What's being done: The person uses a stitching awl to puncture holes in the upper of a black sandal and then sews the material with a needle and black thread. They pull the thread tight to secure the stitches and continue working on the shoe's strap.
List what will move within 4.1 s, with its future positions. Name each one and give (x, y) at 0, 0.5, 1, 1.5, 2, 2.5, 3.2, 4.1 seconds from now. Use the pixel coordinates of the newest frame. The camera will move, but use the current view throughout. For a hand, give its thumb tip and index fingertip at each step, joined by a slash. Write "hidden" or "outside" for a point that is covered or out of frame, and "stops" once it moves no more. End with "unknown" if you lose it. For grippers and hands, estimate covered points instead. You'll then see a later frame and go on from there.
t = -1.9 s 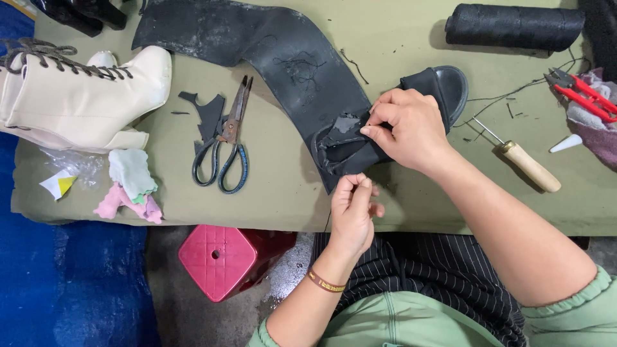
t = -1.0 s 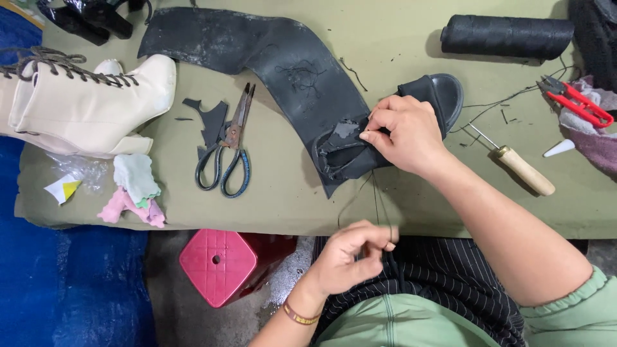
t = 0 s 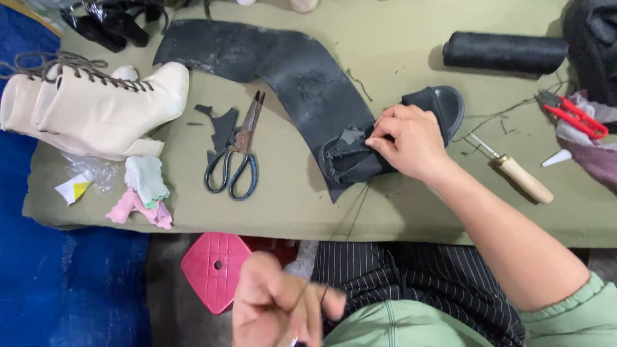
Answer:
black sandal: (392, 137) (390, 133) (393, 128) (388, 133) (382, 132) (381, 127) (390, 128) (392, 127)
black sewing thread with needle: (355, 212) (354, 206) (354, 197) (350, 207) hidden hidden (350, 201) (350, 201)
left hand: (289, 303)/(284, 303) (331, 313)/(318, 341) (334, 306)/(330, 311) (295, 264)/(297, 262) (376, 171)/(381, 179) (357, 154)/(359, 152) (370, 148)/(364, 163) (357, 146)/(361, 151)
right hand: (370, 140)/(374, 141) (370, 130)/(376, 137) (372, 125)/(381, 135) (373, 130)/(375, 138) (380, 145)/(390, 149) (378, 147)/(383, 145) (360, 161)/(365, 162) (376, 145)/(376, 147)

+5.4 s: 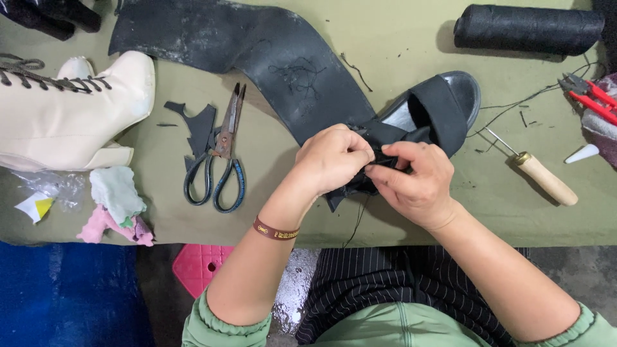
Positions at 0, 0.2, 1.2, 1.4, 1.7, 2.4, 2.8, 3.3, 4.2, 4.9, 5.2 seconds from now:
left hand: (363, 154)/(373, 165) (365, 154)/(373, 160) (365, 151)/(371, 158) (363, 152)/(368, 157) (363, 154)/(368, 159) (364, 157)/(369, 159) (361, 162)/(363, 153) (365, 157)/(368, 154) (353, 149)/(360, 153) (364, 154)/(371, 153) (373, 162)/(375, 161)
right hand: (375, 166)/(372, 170) (375, 166)/(373, 173) (383, 160)/(381, 162) (386, 152)/(384, 153) (384, 151)/(393, 145) (384, 152)/(383, 152) (386, 150)/(384, 152) (385, 151)/(383, 153) (381, 157)/(381, 157) (382, 162)/(381, 160) (391, 156)/(391, 156)

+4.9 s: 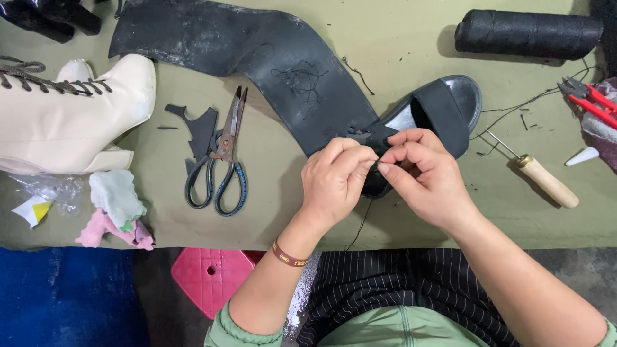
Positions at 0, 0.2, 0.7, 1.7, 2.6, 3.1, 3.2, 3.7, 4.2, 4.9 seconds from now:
left hand: (368, 158)/(374, 157) (376, 166)/(378, 164) (378, 168)/(380, 166) (370, 166)/(374, 171) (368, 163)/(371, 166) (370, 161)/(372, 159) (368, 163)/(369, 154) (369, 156)/(374, 159) (371, 152)/(374, 162) (368, 153)/(373, 150)
right hand: (384, 165)/(384, 163) (394, 160)/(393, 160) (394, 157)/(393, 161) (388, 167)/(387, 170) (386, 159)/(385, 157) (389, 158)/(386, 157) (391, 157)/(387, 156) (389, 156)/(386, 159) (390, 156)/(387, 159) (386, 159)/(382, 160)

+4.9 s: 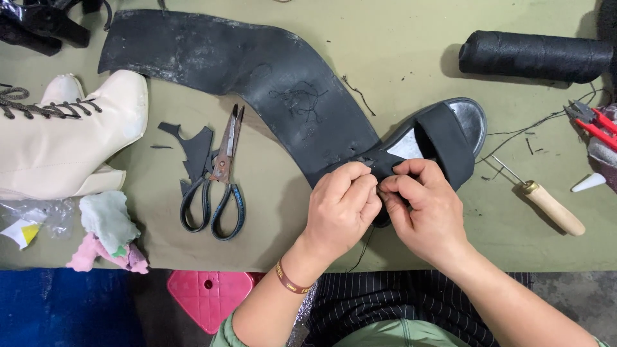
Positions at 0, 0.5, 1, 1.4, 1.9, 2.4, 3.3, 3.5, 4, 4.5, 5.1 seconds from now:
black sandal: (409, 159) (409, 160) (408, 160) (408, 160) (407, 161) (406, 160) (404, 160) (406, 161) (405, 161) (401, 167) (398, 169)
black sewing thread with needle: (364, 248) (365, 248) (365, 248) (365, 248) (365, 251) (364, 250) (363, 251) (365, 251) (365, 251) (366, 246) (365, 265)
left hand: (370, 184)/(375, 180) (366, 182)/(373, 180) (372, 197)/(378, 193) (379, 191)/(380, 194) (375, 184)/(375, 187) (378, 182)/(375, 185) (368, 186)/(374, 186) (364, 182)/(373, 187) (365, 181)/(373, 181) (311, 188)/(302, 171) (368, 229)/(347, 205)
right hand: (388, 189)/(384, 190) (391, 190)/(385, 192) (391, 189)/(387, 190) (389, 189)/(388, 192) (391, 192)/(387, 187) (389, 187)/(383, 189) (391, 185)/(385, 188) (390, 188)/(386, 190) (388, 189)/(382, 189) (441, 236)/(431, 226) (421, 224)/(407, 208)

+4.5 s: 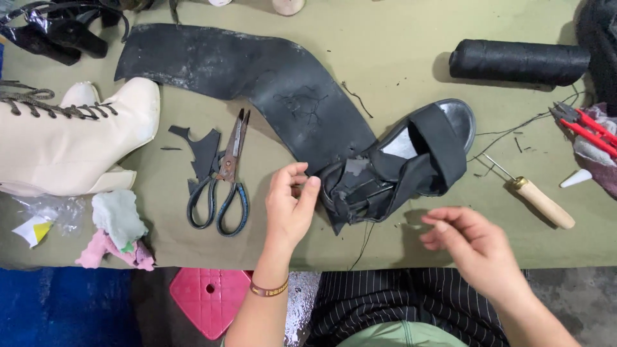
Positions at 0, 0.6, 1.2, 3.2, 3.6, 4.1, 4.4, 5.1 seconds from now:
black sandal: (399, 163) (396, 164) (385, 166) (329, 185) (330, 187) (369, 208) (371, 204) (376, 222)
black sewing thread with needle: (366, 241) (366, 260) (416, 270) (471, 97) (451, 115) stops
left hand: (313, 181)/(306, 166) (367, 217)/(348, 197) (341, 244)/(325, 221) (345, 247)/(365, 209) (369, 236)/(367, 207) (408, 252)/(386, 184) (382, 198)/(381, 183) (387, 246)/(390, 256)
right hand: (438, 227)/(428, 218) (418, 215)/(405, 201) (430, 239)/(419, 242) (547, 68)/(547, 35) (385, 223)/(388, 169) (422, 217)/(410, 178) (424, 214)/(411, 179) (448, 229)/(437, 230)

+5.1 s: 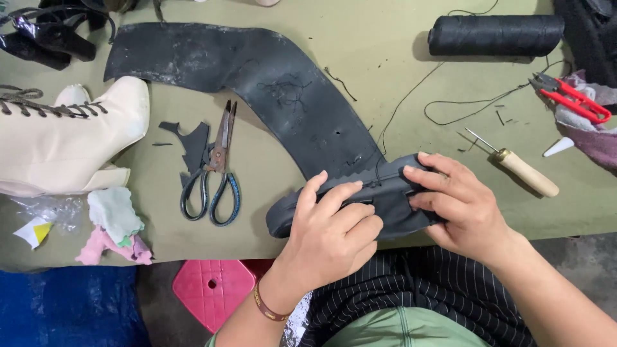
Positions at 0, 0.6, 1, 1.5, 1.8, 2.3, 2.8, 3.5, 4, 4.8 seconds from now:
black sandal: (357, 200) (359, 194) (356, 188) stops
wooden-handled stitching awl: (517, 166) (517, 166) (517, 166) (512, 233) (427, 238) (428, 232) (427, 231) (425, 228) (426, 229) (431, 229)
left hand: (365, 219)/(368, 228) (371, 193)/(371, 185) (368, 177)/(365, 177) (366, 173)/(364, 165) (364, 172)/(365, 170) (365, 172)/(365, 164) (366, 170)/(361, 165) (363, 169)/(362, 166) (364, 173)/(360, 172) (370, 170)/(361, 172)
right hand: (426, 201)/(415, 203) (424, 188)/(412, 175) (520, 159)/(537, 143) (507, 250)/(510, 225) (429, 251)/(421, 230) (428, 242)/(420, 226) (428, 241)/(419, 226) (426, 239)/(420, 224) (426, 244)/(431, 217) (431, 243)/(430, 224)

